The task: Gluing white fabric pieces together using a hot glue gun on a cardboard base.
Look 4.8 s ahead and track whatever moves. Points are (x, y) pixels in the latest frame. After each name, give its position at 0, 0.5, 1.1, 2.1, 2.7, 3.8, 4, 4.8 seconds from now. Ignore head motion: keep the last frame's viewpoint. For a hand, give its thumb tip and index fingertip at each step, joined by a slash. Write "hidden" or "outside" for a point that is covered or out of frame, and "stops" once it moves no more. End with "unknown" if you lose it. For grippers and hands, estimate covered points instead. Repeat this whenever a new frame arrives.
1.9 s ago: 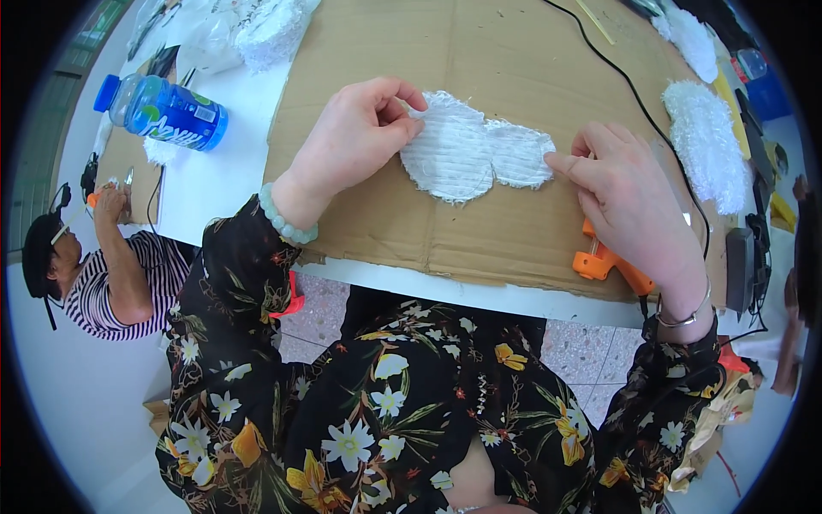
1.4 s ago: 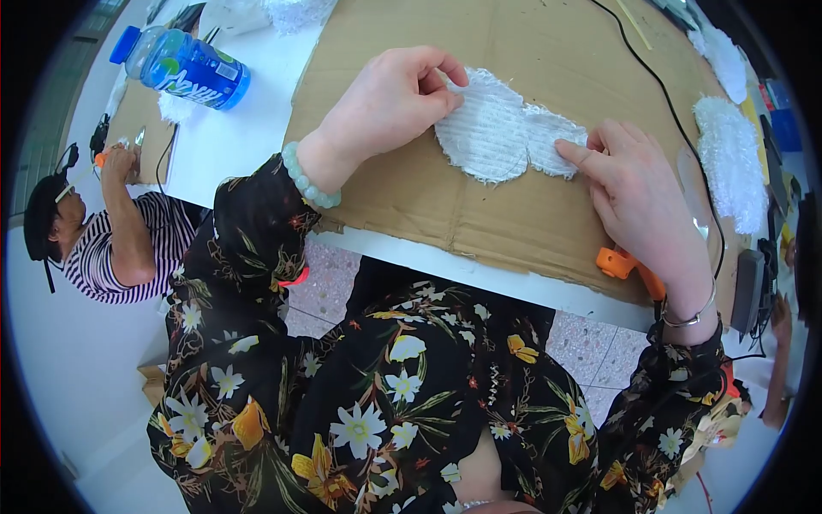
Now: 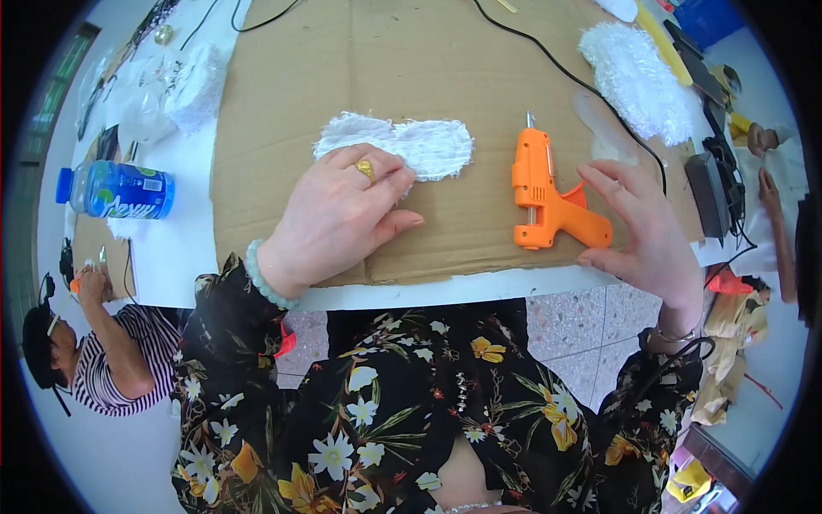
orange hot glue gun: (546, 199) (558, 196) (560, 142) (451, 128) (463, 128) (485, 124) (480, 127) (456, 125)
left hand: (410, 217)/(407, 180) (413, 222)/(408, 185) (410, 224)/(409, 197) (408, 235)/(416, 205) (411, 232)/(418, 203) (411, 230)/(403, 218) unknown
right hand: (600, 257)/(588, 172) (592, 242)/(583, 188) (617, 194)/(550, 167) (466, 168)/(444, 148) (479, 161)/(463, 149) (502, 156)/(484, 139) (500, 160)/(483, 139) (468, 161)/(456, 137)

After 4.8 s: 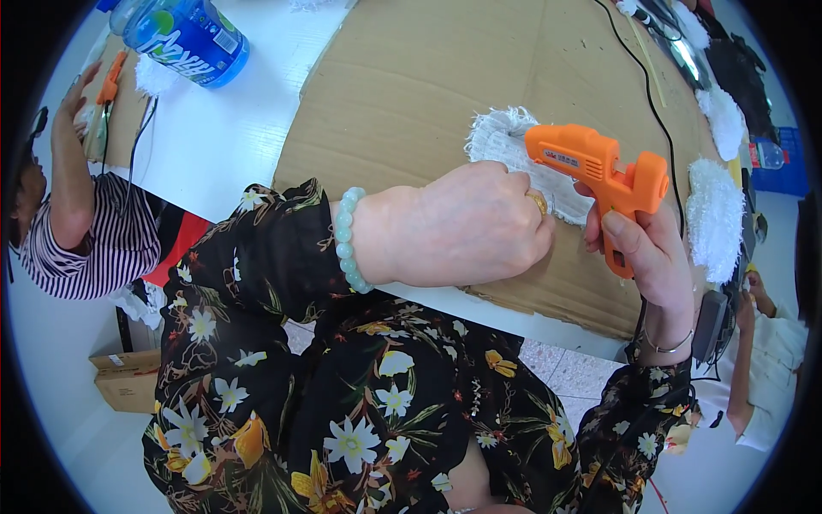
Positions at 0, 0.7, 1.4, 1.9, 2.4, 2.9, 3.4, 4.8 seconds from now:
orange hot glue gun: (604, 177) (598, 178) (621, 191) (629, 200) (623, 194) (621, 190) (666, 184) (617, 146)
white ribbed two-lobed fabric piece: (521, 159) (528, 161) (534, 163) (530, 161) (530, 162) (531, 162) (539, 163) (522, 171)
right hand: (608, 218)/(586, 181) (606, 221)/(583, 185) (628, 236)/(608, 194) (631, 244)/(619, 198) (627, 239)/(611, 197) (624, 236)/(606, 192) (675, 221)/(636, 175) (613, 162)/(589, 127)

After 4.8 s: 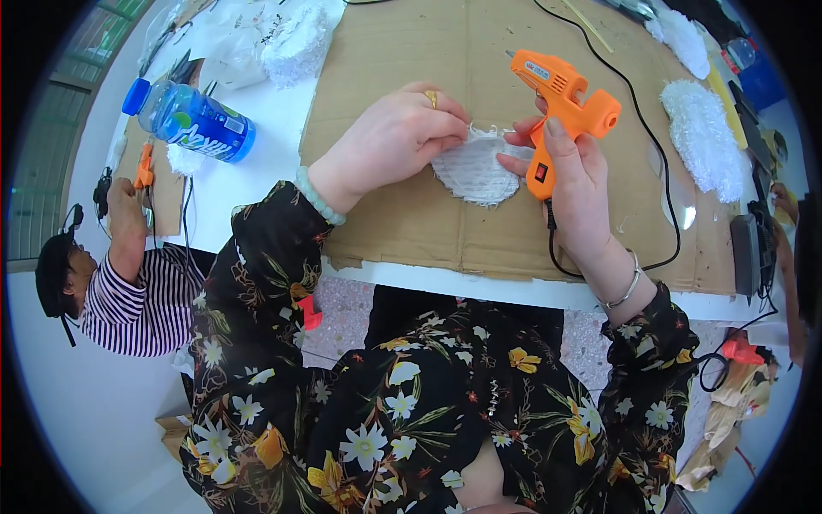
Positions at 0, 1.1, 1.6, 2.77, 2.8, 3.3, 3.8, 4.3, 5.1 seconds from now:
orange hot glue gun: (563, 105) (558, 106) (560, 107) (775, 202) (772, 209) (618, 217) (609, 204) (602, 205) (612, 209)
white ribbed two-lobed fabric piece: (485, 164) (496, 171) (485, 164) (510, 170) (507, 171) (505, 174) (510, 184) stops
left hand: (455, 141)/(459, 134) (484, 181)/(484, 147) (425, 148)/(452, 136) (441, 211)/(484, 176) (441, 212)/(482, 180) (456, 213)/(486, 207) (469, 231)/(496, 217) (473, 232)/(497, 218) (474, 236)/(495, 220)
right hand: (557, 120)/(536, 102) (552, 117)/(531, 105) (554, 120)/(531, 109) (779, 225)/(759, 150) (774, 235)/(754, 159) (631, 255)/(608, 219) (615, 238)/(597, 211) (607, 239)/(592, 215) (616, 242)/(606, 218)

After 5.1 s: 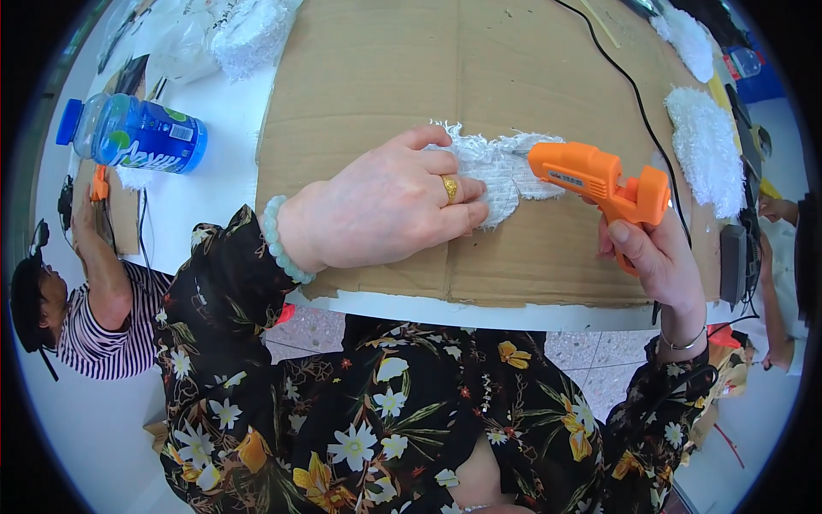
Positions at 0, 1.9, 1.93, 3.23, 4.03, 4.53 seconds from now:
orange hot glue gun: (605, 189) (618, 194) (620, 194) (632, 199) (632, 196) (656, 196)
right hand: (611, 226)/(596, 197) (622, 230)/(610, 195) (626, 228)/(611, 196) (638, 234)/(625, 201) (634, 226)/(620, 201) (656, 234)/(642, 202)

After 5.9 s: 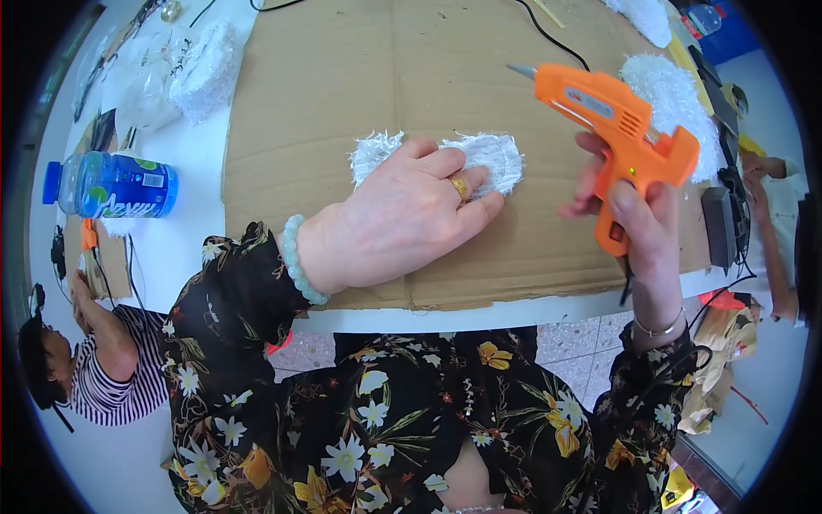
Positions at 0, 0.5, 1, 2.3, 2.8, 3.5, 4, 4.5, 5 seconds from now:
orange hot glue gun: (622, 132) (578, 97) (626, 119) (584, 188) (569, 186) (571, 181) (582, 174) (566, 174) (589, 172)
left hand: (443, 225)/(475, 199) (451, 222)/(482, 196) (444, 236)/(474, 205) (460, 261)/(485, 220) (460, 279)/(483, 225) (465, 272)/(477, 222) (468, 268)/(473, 221) stops
right hand: (614, 175)/(580, 126) (567, 117)/(541, 95) (613, 161)/(584, 111) (586, 232)/(585, 207) (574, 230)/(574, 207) (581, 228)/(574, 197) (596, 214)/(579, 184) (579, 219)/(571, 190) (599, 214)/(591, 181)

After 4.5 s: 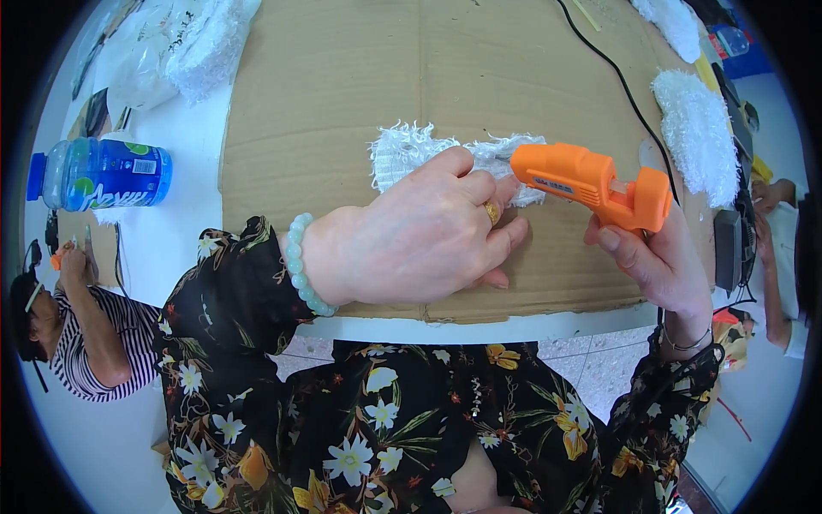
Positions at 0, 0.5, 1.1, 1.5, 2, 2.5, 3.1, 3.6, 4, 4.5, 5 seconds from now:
orange hot glue gun: (595, 188) (618, 190) (624, 188) (626, 191) (661, 148) (582, 117) (565, 104) (571, 105) (571, 104) (570, 101) (565, 100)
white ribbed two-lobed fabric piece: (470, 157) (468, 158) (473, 159) (474, 159) (477, 155) (465, 143) (441, 159) (495, 141) (488, 131) (456, 189) (455, 177)
left hand: (491, 270)/(495, 225) (490, 270)/(491, 225) (491, 270)/(493, 224) (491, 271)/(489, 226) (493, 267)/(507, 222) (484, 243)/(505, 204) (466, 111)/(457, 106) (484, 167)/(470, 150) (498, 142)/(483, 119) (491, 154)/(489, 129) (455, 143)/(481, 137)
right hand: (602, 236)/(596, 203) (624, 235)/(618, 198) (630, 227)/(629, 207) (632, 229)/(629, 208) (667, 186)/(625, 142) (572, 129)/(545, 102) (559, 114)/(533, 93) (563, 112)/(535, 94) (570, 107)/(538, 92) (566, 103)/(536, 95) (560, 102)/(533, 91)

